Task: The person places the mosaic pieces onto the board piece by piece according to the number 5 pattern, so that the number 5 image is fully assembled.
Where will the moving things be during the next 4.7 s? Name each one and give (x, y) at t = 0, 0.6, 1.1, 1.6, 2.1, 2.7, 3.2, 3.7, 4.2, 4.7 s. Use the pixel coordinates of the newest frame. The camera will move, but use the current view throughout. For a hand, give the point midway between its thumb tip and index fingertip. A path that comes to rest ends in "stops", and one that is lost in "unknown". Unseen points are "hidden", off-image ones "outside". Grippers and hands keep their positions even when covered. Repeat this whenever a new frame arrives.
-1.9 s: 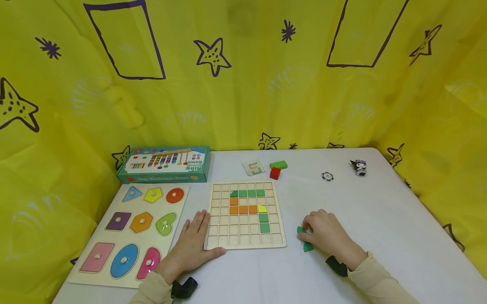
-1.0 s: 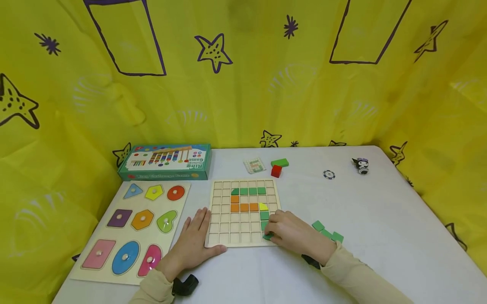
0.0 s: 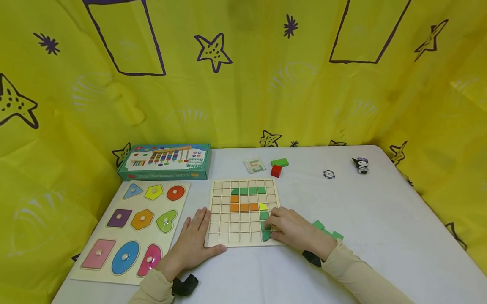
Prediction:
green square mosaic tile: (318, 225) (316, 223) (314, 222) (285, 224) (256, 235) stops
green square mosaic tile: (326, 233) (326, 233) (326, 233) (326, 233) (326, 233) (326, 233) (326, 233) (283, 228) (246, 235) (245, 236)
right hand: (271, 235) (310, 223) (316, 226) (288, 227) (260, 238) (295, 225) (329, 236) (287, 230) (250, 238) (259, 236)

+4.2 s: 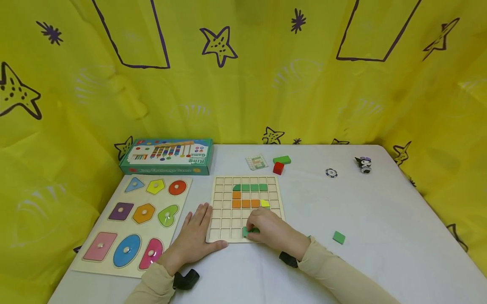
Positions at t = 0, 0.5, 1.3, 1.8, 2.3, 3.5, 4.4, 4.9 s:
green quarter-circle mosaic tile: hidden hidden (307, 237) (303, 237) (253, 231) (235, 231) stops
right hand: (252, 235) (261, 233) (311, 243) (306, 240) (251, 236) (239, 236) (350, 239) (335, 235)

